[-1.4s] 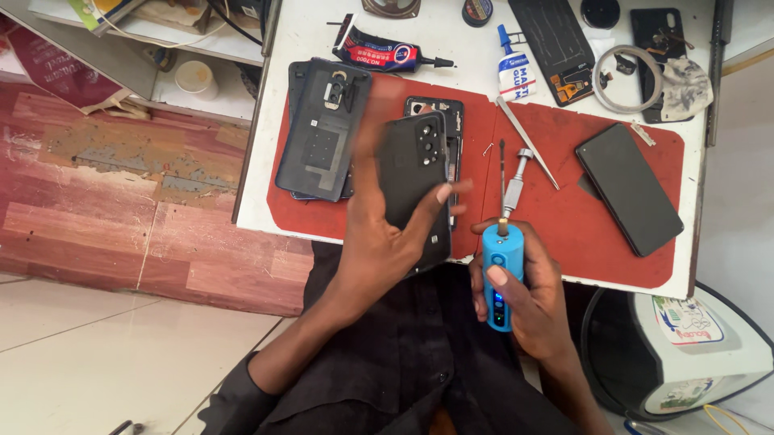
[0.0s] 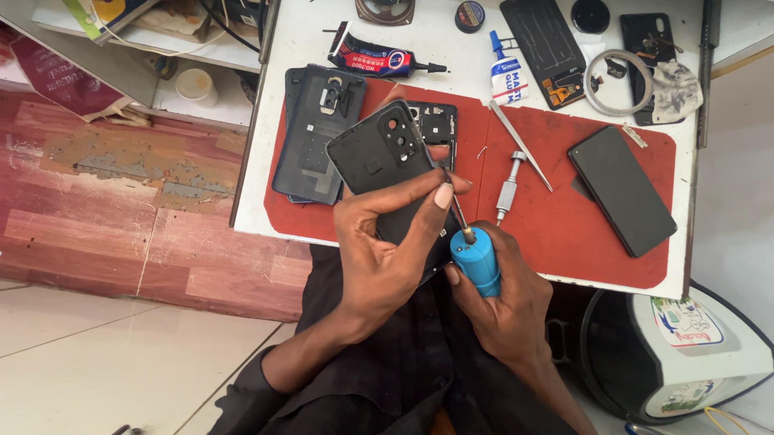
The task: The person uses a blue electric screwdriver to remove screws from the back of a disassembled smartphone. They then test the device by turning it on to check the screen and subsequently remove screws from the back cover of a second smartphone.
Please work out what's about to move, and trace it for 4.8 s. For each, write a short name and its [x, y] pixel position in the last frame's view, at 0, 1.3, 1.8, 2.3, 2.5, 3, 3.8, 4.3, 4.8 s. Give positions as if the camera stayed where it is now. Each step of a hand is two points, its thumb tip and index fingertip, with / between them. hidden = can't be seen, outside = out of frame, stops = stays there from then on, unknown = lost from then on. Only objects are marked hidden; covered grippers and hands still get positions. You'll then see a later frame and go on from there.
black phone back cover: [393, 193] [428, 192] [412, 203] [391, 162] [387, 159] [349, 142] [358, 147] [366, 150] [336, 148]
blue electric screwdriver: [476, 260] [556, 233] [696, 274] [619, 261] [591, 256] [463, 310] [459, 305] [458, 304] [474, 298]
left hand: [442, 196]/[457, 185] [474, 224]/[477, 209] [450, 195]/[441, 122] [400, 154]/[405, 89] [358, 125]/[409, 100] [310, 122]/[382, 95] [317, 123]/[387, 94] [327, 123]/[396, 97] [300, 125]/[348, 81]
right hand: [447, 265]/[473, 228] [494, 220]/[546, 198] [664, 234]/[725, 210] unknown

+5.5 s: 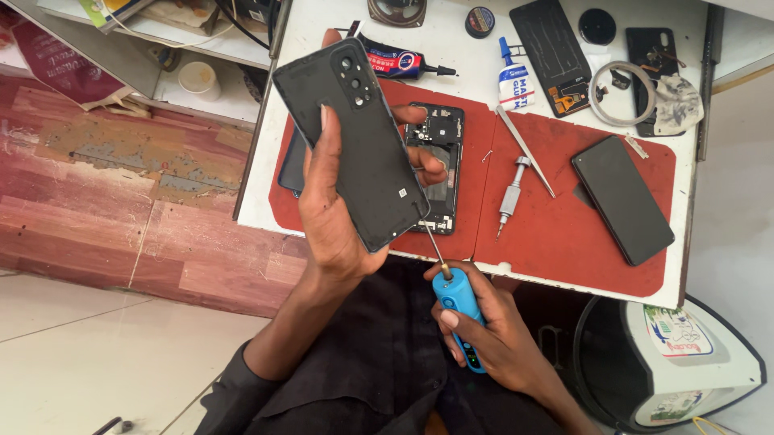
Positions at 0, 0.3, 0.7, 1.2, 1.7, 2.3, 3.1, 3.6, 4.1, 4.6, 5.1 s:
black phone back cover: [352, 144] [349, 140] [348, 147] [350, 149] [359, 152] [361, 154] [367, 156] [362, 154] [367, 156] [365, 157] [378, 166]
blue electric screwdriver: [461, 313] [472, 311] [463, 305] [474, 298] [474, 296] [478, 297] [491, 302] [487, 305] [483, 302] [478, 295] [475, 287]
left hand: [314, 119]/[380, 99] [322, 116]/[388, 97] [349, 117]/[413, 113] [342, 112]/[409, 119] [355, 114]/[422, 127] [358, 115]/[424, 126] [359, 117]/[422, 129] [361, 116]/[422, 133] [370, 119]/[425, 139] [370, 123]/[417, 141] [382, 133]/[431, 151]
right hand: [440, 310]/[429, 279] [453, 310]/[437, 273] [442, 302]/[432, 271] [450, 296]/[444, 266] [450, 295]/[445, 264] [455, 297]/[452, 265] [469, 307]/[459, 267] [464, 304]/[457, 273] [463, 298]/[456, 270] [457, 292]/[454, 262] [452, 284]/[449, 257]

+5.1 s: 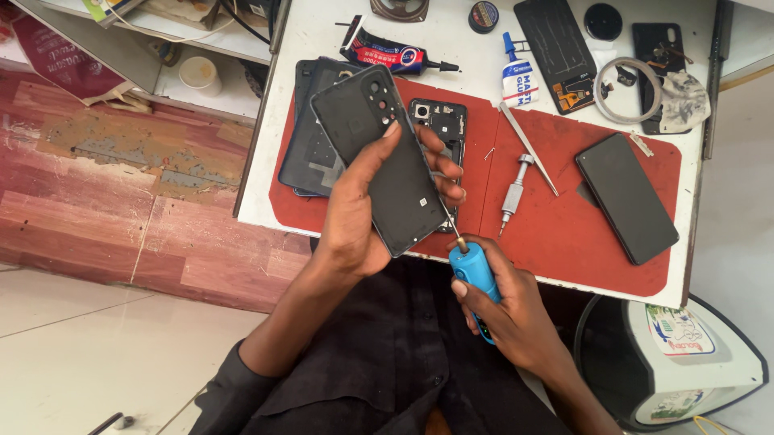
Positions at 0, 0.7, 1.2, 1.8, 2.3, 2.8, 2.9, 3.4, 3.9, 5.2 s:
black phone back cover: [380, 161] [397, 169] [408, 178] [416, 183] [415, 182] [416, 181] [417, 180] [422, 181] [423, 181] [435, 193]
blue electric screwdriver: [476, 284] [479, 277] [487, 270] [490, 276] [488, 274] [491, 268] [490, 267] [488, 266] [495, 267] [491, 276]
left hand: [384, 127]/[434, 146] [403, 136]/[458, 163] [416, 146]/[462, 171] [461, 191]/[475, 175] [458, 189]/[468, 179] [460, 188]/[470, 178] [460, 188]/[470, 178] [463, 188]/[471, 175] [464, 190]/[472, 176] [457, 187]/[476, 162]
right hand: [453, 281]/[450, 254] [456, 273]/[455, 240] [463, 267]/[464, 230] [466, 275]/[467, 237] [465, 272]/[469, 233] [466, 267]/[476, 229] [464, 266]/[476, 229] [464, 266]/[477, 229] [469, 268]/[480, 234] [468, 269]/[470, 237]

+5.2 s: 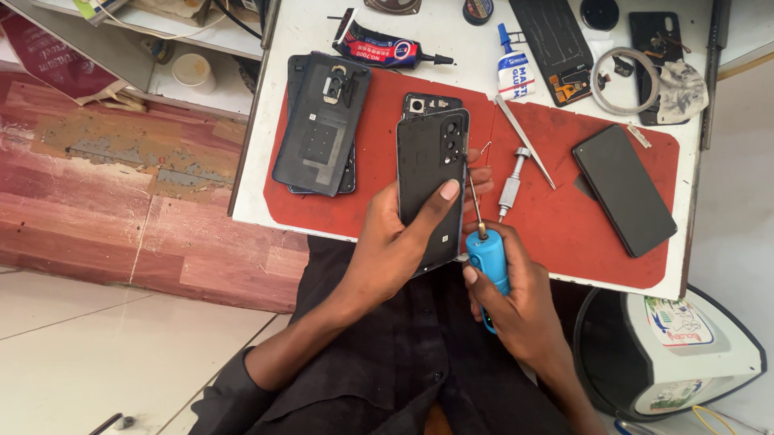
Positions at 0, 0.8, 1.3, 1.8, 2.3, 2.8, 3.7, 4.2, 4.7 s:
black phone back cover: [431, 191] [423, 193] [425, 192] [424, 194] [427, 197] [429, 208] [419, 209] stops
left hand: [452, 184]/[472, 158] [456, 189]/[466, 166] [455, 190]/[466, 166] [453, 193]/[459, 172] [454, 196]/[463, 181] [462, 204]/[458, 146] [454, 191]/[464, 168] [459, 194]/[469, 172] [455, 191]/[462, 169]

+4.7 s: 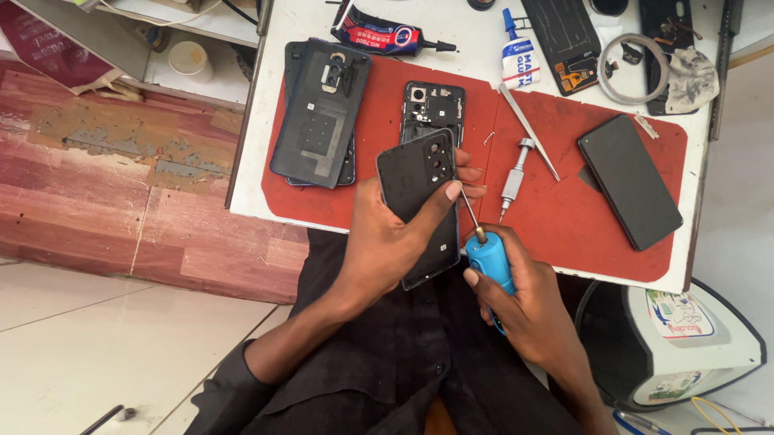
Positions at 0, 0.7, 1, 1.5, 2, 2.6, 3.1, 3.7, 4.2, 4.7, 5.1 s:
blue electric screwdriver: [491, 272] [486, 266] [484, 265] [487, 260] [486, 267] [491, 266] [486, 258] [488, 256] [488, 252] [489, 250] [524, 259]
left hand: [456, 184]/[464, 161] [459, 189]/[469, 168] [457, 188]/[466, 167] [456, 187]/[466, 166] [451, 181]/[459, 157] [458, 186]/[465, 163] [456, 186]/[463, 164] [456, 186]/[464, 164] [456, 184]/[465, 164] [464, 195]/[473, 169] [457, 183]/[440, 133]
right hand: [466, 269]/[467, 240] [462, 264]/[466, 235] [459, 262]/[463, 233] [461, 258]/[463, 229] [461, 266]/[464, 235] [466, 265]/[465, 234] [460, 254]/[462, 225] [461, 252]/[463, 222] [462, 250]/[467, 215] [462, 247]/[469, 216] [503, 252]/[502, 216]

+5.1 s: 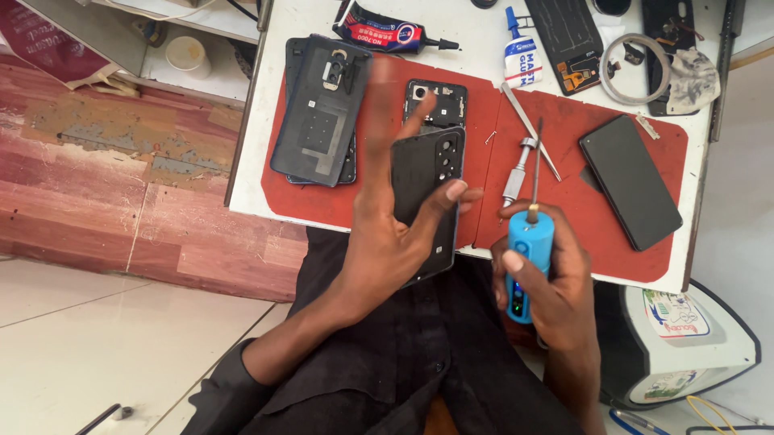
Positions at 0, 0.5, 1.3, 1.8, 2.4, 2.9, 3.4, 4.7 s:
black phone back cover: [424, 207] [450, 213] [432, 201] [342, 160] [461, 196] [441, 199] [436, 218] [426, 226]
blue electric screwdriver: [527, 259] [497, 262] [494, 264] [510, 261] [568, 232] [594, 242] hidden [490, 282]
left hand: [462, 181]/[445, 132] [489, 194]/[506, 192] [467, 200]/[487, 190] [370, 146]/[393, 132] [487, 210]/[511, 191] [482, 206]/[496, 163] [464, 179]/[456, 103] [430, 152]/[483, 156]
right hand: [506, 252]/[505, 216] [467, 260]/[480, 216] [459, 258]/[491, 224] [483, 256]/[508, 223] [506, 211]/[562, 194] [545, 230]/[591, 200] unknown

